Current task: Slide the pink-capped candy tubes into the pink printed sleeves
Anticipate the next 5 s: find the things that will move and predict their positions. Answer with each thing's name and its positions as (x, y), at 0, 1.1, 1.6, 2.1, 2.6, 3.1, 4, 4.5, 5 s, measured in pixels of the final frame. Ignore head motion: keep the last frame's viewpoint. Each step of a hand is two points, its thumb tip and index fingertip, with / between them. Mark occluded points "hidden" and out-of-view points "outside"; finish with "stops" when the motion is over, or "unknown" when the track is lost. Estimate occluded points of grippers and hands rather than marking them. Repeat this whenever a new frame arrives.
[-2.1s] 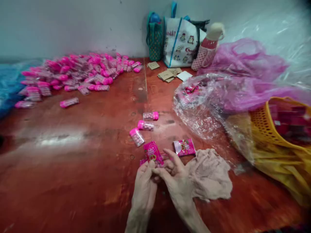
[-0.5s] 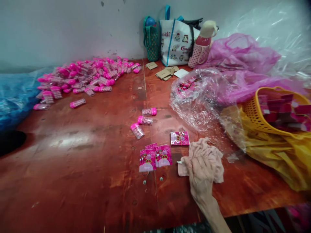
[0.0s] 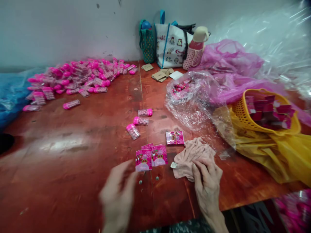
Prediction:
pink printed sleeve: (143, 161) (146, 156) (156, 156) (152, 165) (149, 163) (146, 158) (143, 162) (142, 161) (125, 159)
right hand: (196, 169)/(194, 163) (163, 156)/(162, 149) (163, 163)/(161, 151) (156, 161)/(155, 170) (150, 164)/(151, 155) (153, 161)/(149, 160) (160, 156)/(155, 156) (151, 161)/(149, 156) (159, 149)/(155, 145)

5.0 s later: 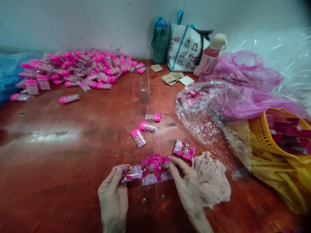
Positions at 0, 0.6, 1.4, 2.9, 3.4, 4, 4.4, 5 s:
pink printed sleeve: (129, 173) (112, 170) (122, 166) (128, 159) (132, 153) (135, 151) (141, 152) (142, 155)
pink-capped candy tube: (138, 138) (148, 153) (143, 173) (143, 172) (142, 165) (143, 159) (146, 159) (146, 160)
left hand: (123, 169)/(123, 167) (103, 167)/(104, 166) (125, 163)/(118, 157) (127, 165)/(141, 160) (139, 162)/(140, 159) (143, 162)/(147, 160) (145, 162)/(148, 166) (149, 166)/(155, 167)
right hand: (170, 164)/(165, 159) (143, 156)/(144, 150) (142, 181)/(142, 171) (140, 180)/(142, 165) (142, 174)/(144, 158) (147, 168)/(144, 167) (148, 169)/(144, 169) (148, 166)/(150, 182)

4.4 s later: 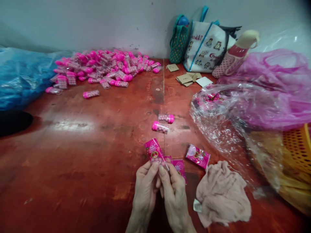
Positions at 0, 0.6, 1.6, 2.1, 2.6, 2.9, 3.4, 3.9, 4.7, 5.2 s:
pink printed sleeve: (155, 151) (156, 155) (175, 172) (153, 165) (113, 200) (111, 206) (111, 197) (109, 192) stops
pink-capped candy tube: (158, 160) (159, 160) (176, 178) (155, 172) (113, 202) (112, 208) (111, 199) (109, 194) stops
left hand: (157, 163)/(160, 167) (162, 167)/(167, 169) (177, 191)/(186, 185) (155, 175)/(160, 174) (103, 222)/(101, 223) (114, 198)/(111, 188) (112, 186)/(109, 184) (167, 188)/(168, 181) (169, 175)/(167, 176) (167, 173)/(161, 169)
right hand: (161, 170)/(155, 169) (161, 167)/(162, 183) (179, 174)/(174, 178) (158, 183)/(160, 196) (207, 192)/(208, 183) (206, 197)/(207, 183) (201, 188)/(198, 186) (181, 177)/(177, 172) (176, 182)/(172, 194) (172, 178)/(169, 185)

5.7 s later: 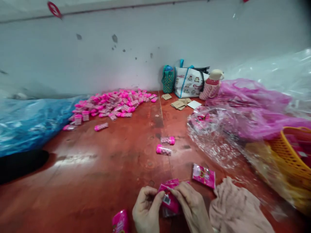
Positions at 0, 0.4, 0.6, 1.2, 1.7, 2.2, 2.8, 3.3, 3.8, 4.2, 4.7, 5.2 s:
pink printed sleeve: (169, 198) (168, 196) (167, 196) (167, 192) (153, 194) (144, 194) (147, 193) (146, 186) (146, 182) (148, 184) (151, 182) (151, 183)
pink-capped candy tube: (164, 150) (164, 150) (164, 150) (164, 150) (162, 150) (167, 158) (169, 191) (168, 196) (163, 194) (163, 194) (167, 195) (166, 197)
left hand: (162, 191)/(157, 195) (162, 192)/(156, 186) (160, 191)/(156, 188) (161, 193)/(159, 190) (150, 190)/(146, 187) (138, 191)/(136, 187) (143, 190)/(142, 181) (148, 188)/(144, 176) (154, 188)/(157, 183) (155, 191)/(156, 184) (156, 189)/(161, 190) (159, 188)/(162, 186)
right hand: (173, 190)/(172, 200) (171, 189)/(171, 198) (170, 189)/(168, 195) (171, 186)/(169, 196) (164, 159)/(162, 154) (165, 160)/(167, 159) (162, 191)/(166, 197) (161, 197)/(164, 195) (162, 200)/(162, 187) (164, 196)/(161, 187) (163, 196)/(166, 183) (165, 199)/(170, 179)

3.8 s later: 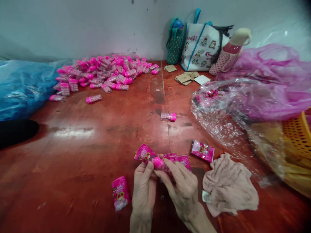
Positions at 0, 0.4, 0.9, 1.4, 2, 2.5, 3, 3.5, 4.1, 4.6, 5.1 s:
pink printed sleeve: (145, 155) (147, 156) (151, 154) (150, 155) (153, 155) (151, 152) (155, 150) (156, 151) (171, 151) (178, 151) (185, 153)
pink-capped candy tube: (162, 165) (162, 165) (166, 165) (165, 167) (164, 167) (162, 166) (162, 165) (162, 162) (170, 162) (170, 162) (174, 165)
left hand: (154, 160)/(157, 156) (155, 164)/(156, 157) (156, 162)/(161, 163) (158, 161)/(162, 159) (163, 163)/(164, 166) (158, 160)/(163, 160) (159, 160)/(163, 159) (158, 161)/(162, 161) (171, 167)/(173, 160) (171, 166)/(174, 162) (176, 169)/(179, 162)
right hand: (162, 171)/(163, 161) (163, 168)/(161, 160) (163, 168)/(167, 157) (165, 171)/(171, 153) (165, 175)/(168, 155) (164, 171)/(173, 150) (166, 169)/(171, 153) (165, 170)/(170, 154) (172, 157)/(170, 157) (173, 156)/(172, 164) (175, 154)/(174, 163)

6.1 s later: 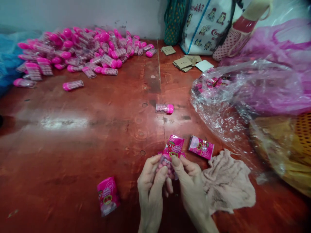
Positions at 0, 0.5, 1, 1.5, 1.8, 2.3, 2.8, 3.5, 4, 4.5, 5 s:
pink printed sleeve: (174, 148) (175, 151) (160, 148) (153, 175) (153, 183) (148, 185) (151, 187) (150, 188) (113, 191) (122, 171) (124, 171)
pink-capped candy tube: (167, 163) (168, 164) (163, 163) (158, 189) (157, 197) (154, 201) (158, 201) (154, 201) (115, 203) (119, 176) (124, 175)
beige cloth rag: (227, 182) (227, 182) (227, 182) (227, 182) (227, 182) (227, 182) (227, 182) (227, 182) (227, 182) (229, 178) (226, 172)
left hand: (164, 166)/(164, 160) (166, 165)/(166, 170) (162, 165)/(161, 167) (161, 185)/(164, 187) (161, 204)/(169, 201) (150, 204)/(162, 201) (159, 213)/(165, 209) (153, 206)/(161, 197) (113, 196)/(100, 179) (126, 181)/(108, 164) (216, 199)/(224, 187)
right hand: (171, 159)/(168, 172) (174, 157)/(169, 166) (171, 175)/(169, 172) (168, 214)/(164, 223) (163, 224)/(161, 232) (163, 224)/(160, 230) (170, 218)/(165, 221) (161, 220)/(158, 224) (191, 199)/(183, 182) (218, 185)/(214, 192) (237, 198)/(229, 187)

